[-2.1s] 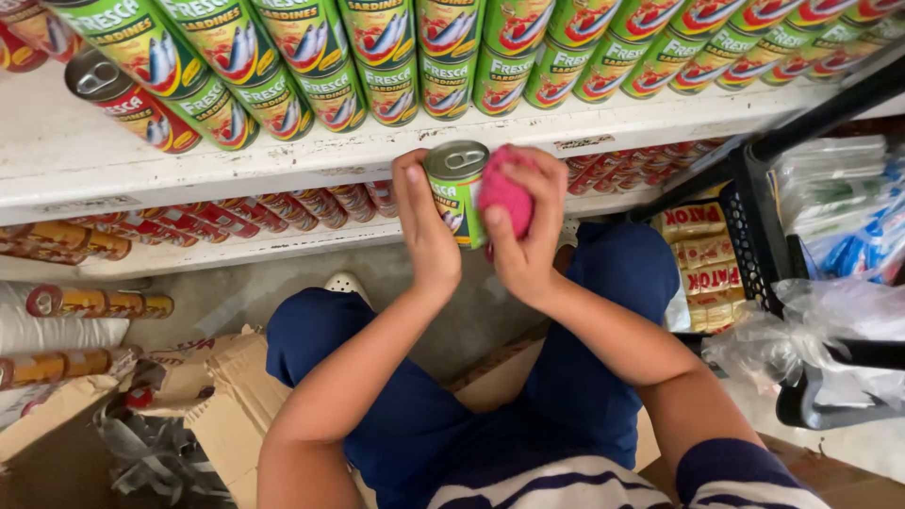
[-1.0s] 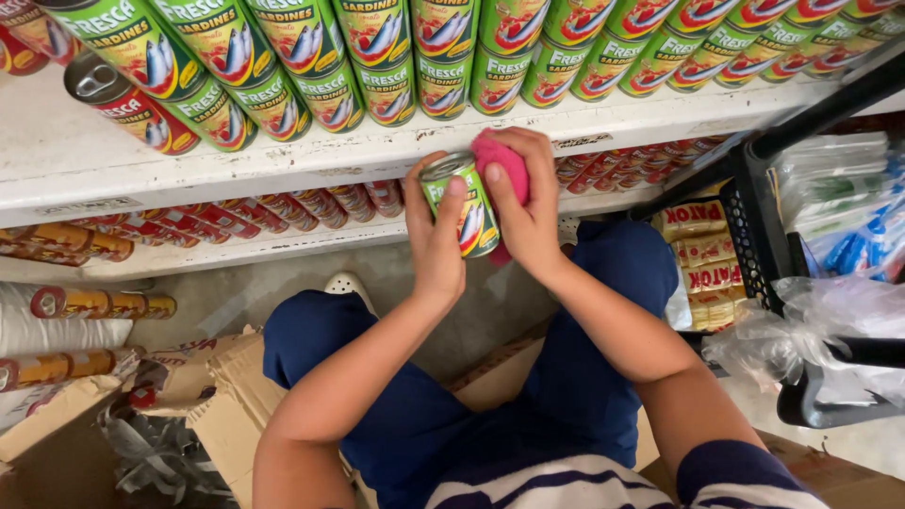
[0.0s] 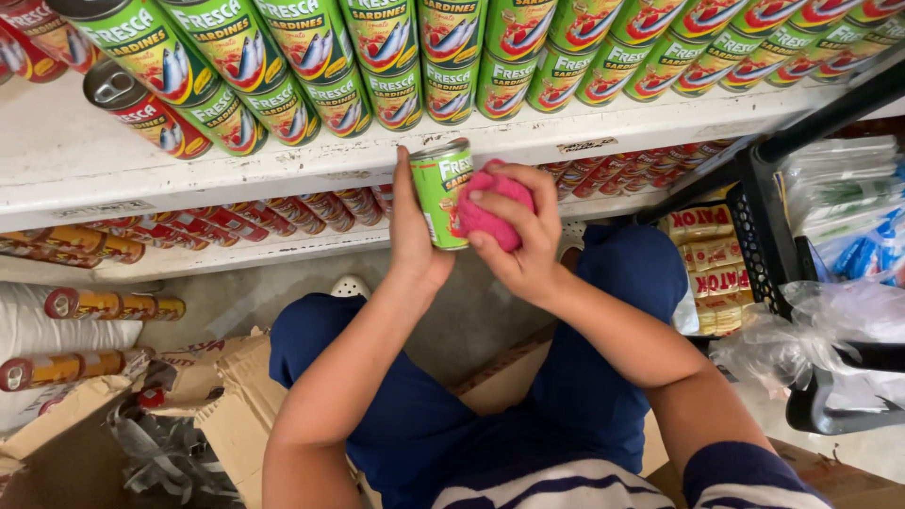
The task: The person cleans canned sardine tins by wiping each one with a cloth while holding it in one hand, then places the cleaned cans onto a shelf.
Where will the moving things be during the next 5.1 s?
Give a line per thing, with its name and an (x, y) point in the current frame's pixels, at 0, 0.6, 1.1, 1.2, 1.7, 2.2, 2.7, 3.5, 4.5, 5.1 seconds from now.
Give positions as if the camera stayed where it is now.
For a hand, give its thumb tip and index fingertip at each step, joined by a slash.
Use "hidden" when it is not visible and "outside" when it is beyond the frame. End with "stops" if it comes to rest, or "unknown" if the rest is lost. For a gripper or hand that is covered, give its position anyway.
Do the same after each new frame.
green Fresca sardine can: (445, 194) (430, 198) (472, 200) (462, 189) (474, 213) (436, 192) (436, 206) (447, 203) (475, 212) (458, 198)
pink cloth: (493, 208) (486, 199) (511, 181) (499, 198) (516, 178) (491, 232) (492, 221) (501, 225) (532, 184) (498, 211)
left hand: (398, 155)/(446, 145) (370, 156)/(423, 149) (439, 164)/(462, 152) (421, 156)/(448, 146) (450, 182)/(462, 164) (427, 183)/(422, 146) (383, 177)/(422, 157) (402, 154)/(432, 141) (453, 169)/(481, 156) (420, 157)/(454, 146)
right hand: (469, 233)/(480, 194) (467, 217)/(475, 182) (479, 197)/(497, 162) (466, 222)/(481, 189) (493, 193)/(506, 156) (465, 260)/(472, 219) (484, 231)/(485, 193) (477, 250)/(487, 207) (493, 207)/(520, 169) (468, 236)/(483, 199)

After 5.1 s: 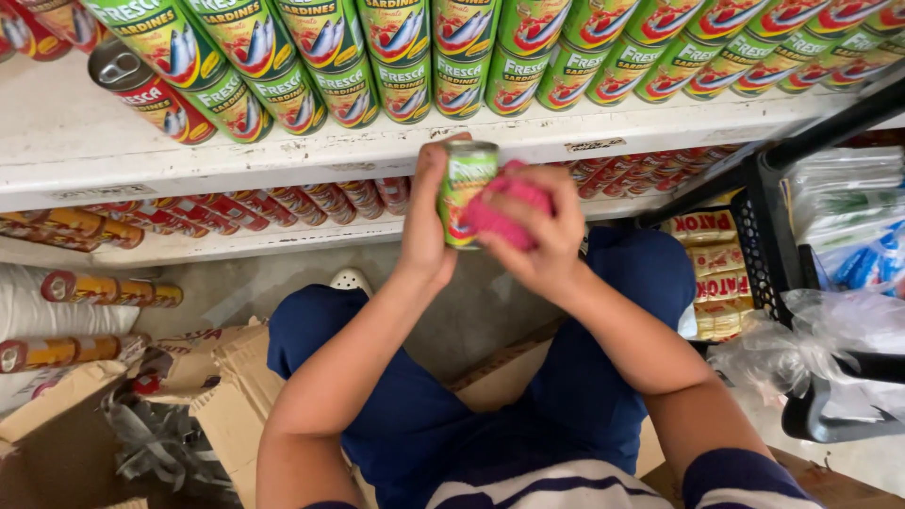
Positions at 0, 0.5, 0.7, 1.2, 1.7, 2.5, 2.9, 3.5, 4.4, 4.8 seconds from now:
green Fresca sardine can: (467, 194) (467, 176) (484, 205) (449, 183) (467, 197) (441, 188) (478, 199) (490, 204) (428, 180) (419, 181)
pink cloth: (506, 208) (501, 226) (529, 196) (484, 231) (502, 219) (489, 232) (514, 223) (545, 193) (496, 214) (497, 205)
left hand: (430, 151)/(464, 142) (464, 168)/(446, 135) (464, 177)/(465, 150) (408, 157)/(422, 142) (430, 168)/(444, 153) (390, 164)/(410, 143) (473, 188)/(470, 165) (516, 210)/(479, 151) (394, 155)/(415, 151) (389, 151)/(402, 147)
right hand: (476, 232)/(492, 196) (468, 247)/(478, 213) (496, 213)/(520, 180) (456, 252)/(466, 218) (480, 238)/(495, 201) (463, 253)/(479, 216) (528, 177)/(515, 159) (536, 186)/(547, 151) (462, 240)/(465, 216) (468, 222)/(473, 197)

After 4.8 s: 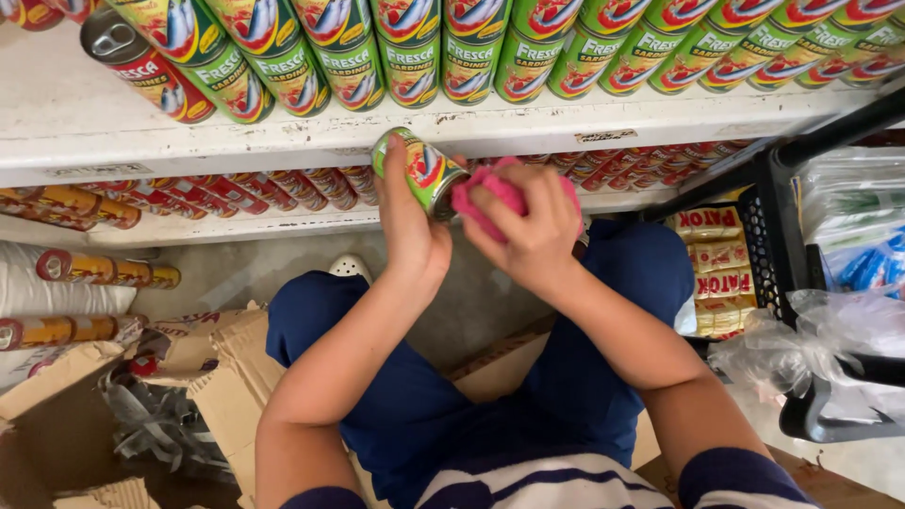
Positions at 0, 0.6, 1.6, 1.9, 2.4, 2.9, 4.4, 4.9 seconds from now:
green Fresca sardine can: (421, 173) (424, 173) (431, 173) (415, 172) (469, 175) (483, 185) (483, 186) (499, 189)
pink cloth: (502, 199) (512, 194) (513, 195) (481, 228) (545, 195) (549, 197) (545, 194) (556, 198)
left hand: (392, 140)/(406, 136) (395, 140)/(403, 139) (406, 146)/(393, 143) (401, 148)/(374, 140) (481, 205)/(486, 150) (487, 210)/(509, 164) (487, 206)/(502, 166) (504, 209)/(522, 167)
right hand: (471, 216)/(477, 190) (478, 209)/(487, 185) (482, 203)/(492, 180) (449, 238)/(459, 216) (518, 210)/(541, 183) (524, 202)/(538, 179) (521, 205)/(536, 180) (527, 208)/(544, 184)

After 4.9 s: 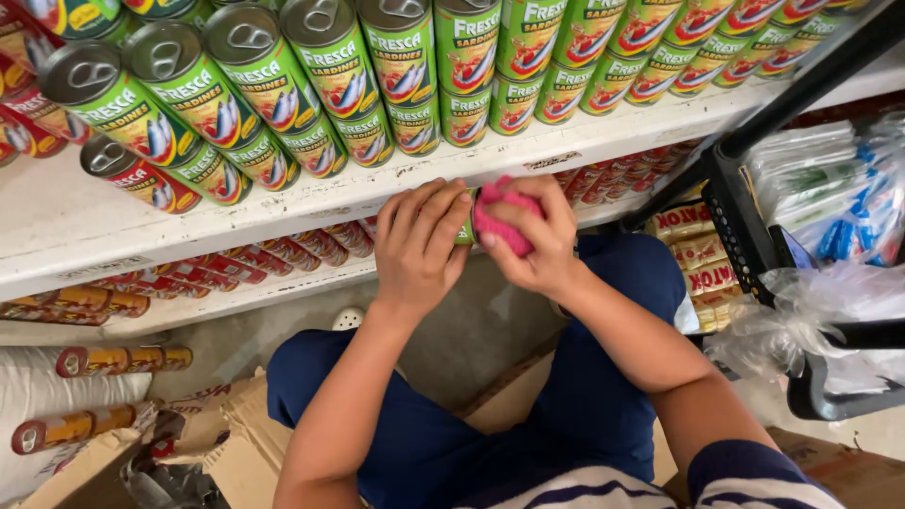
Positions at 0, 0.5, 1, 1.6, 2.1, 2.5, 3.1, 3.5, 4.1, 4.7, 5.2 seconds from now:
green Fresca sardine can: (452, 218) (463, 222) (474, 225) outside outside outside outside outside hidden hidden hidden
pink cloth: (506, 218) (511, 198) (523, 195) (713, 76) (710, 106) (692, 108) (688, 108) (687, 104) (595, 178) (511, 352) (524, 322)
left hand: (463, 234)/(467, 196) (468, 239)/(472, 194) (476, 242)/(475, 203) outside outside outside outside outside outside (271, 445)/(258, 439) (325, 347)/(306, 354)
right hand: (483, 231)/(492, 207) (490, 203)/(498, 180) (499, 204)/(508, 178) (694, 69)/(694, 50) (656, 70)/outside (628, 81)/outside (621, 80)/outside (619, 77)/outside (587, 140)/(595, 157) (481, 316)/(471, 308) (480, 276)/(463, 268)

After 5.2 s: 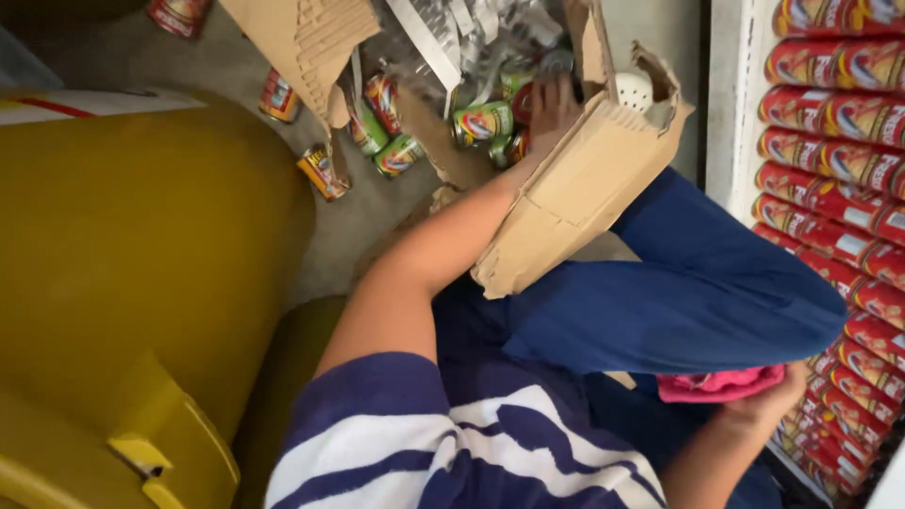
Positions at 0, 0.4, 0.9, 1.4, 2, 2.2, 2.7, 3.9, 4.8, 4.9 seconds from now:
pink cloth: (718, 383) (708, 388) (752, 386) outside outside outside outside outside outside outside
yellow and red can: hidden hidden outside outside outside outside outside (900, 321) outside outside
left hand: (597, 111)/(578, 80) (520, 107)/(520, 52) (472, 29)/outside outside outside outside outside outside outside outside
right hand: (788, 345)/(769, 308) (785, 346)/(767, 317) (827, 399)/(805, 388) outside outside outside outside outside outside outside

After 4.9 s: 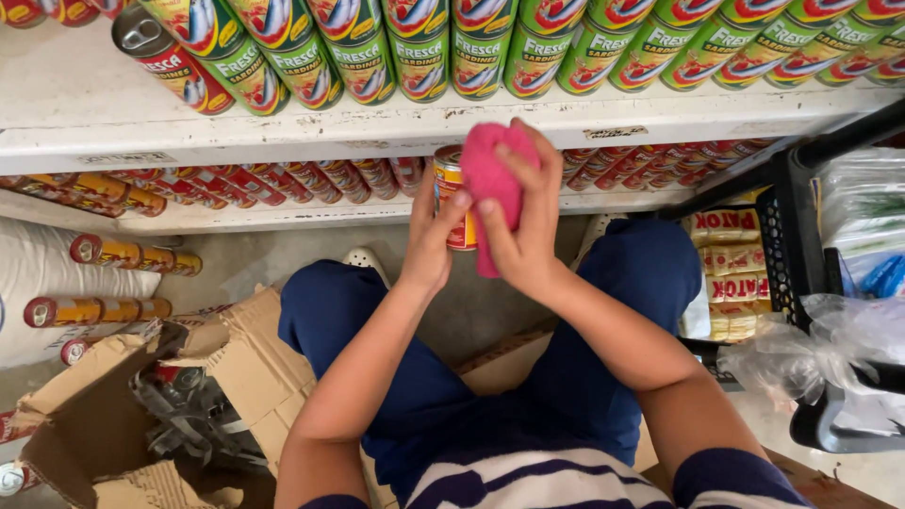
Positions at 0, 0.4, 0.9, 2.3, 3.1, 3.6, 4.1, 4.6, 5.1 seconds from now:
pink cloth: (495, 187) (472, 211) (519, 178) (505, 195) (511, 202) (524, 188) (509, 198) (526, 186) (519, 185)
yellow and red can: (455, 198) (431, 182) (449, 196) (441, 194) (451, 197) (458, 197) (448, 199) (462, 202) (457, 196)
left hand: (447, 185)/(459, 152) (401, 165)/(423, 142) (468, 223)/(438, 153) (460, 213)/(464, 160) (467, 213)/(478, 165) (473, 216)/(483, 166) (466, 212)/(475, 163) (479, 219)/(488, 170) (472, 216)/(480, 162)
right hand: (478, 199)/(497, 153) (466, 223)/(486, 171) (512, 177)/(525, 135) (480, 218)/(487, 194) (491, 222)/(494, 200) (505, 204)/(512, 179) (490, 217)/(493, 196) (505, 204)/(512, 179) (500, 208)/(505, 185)

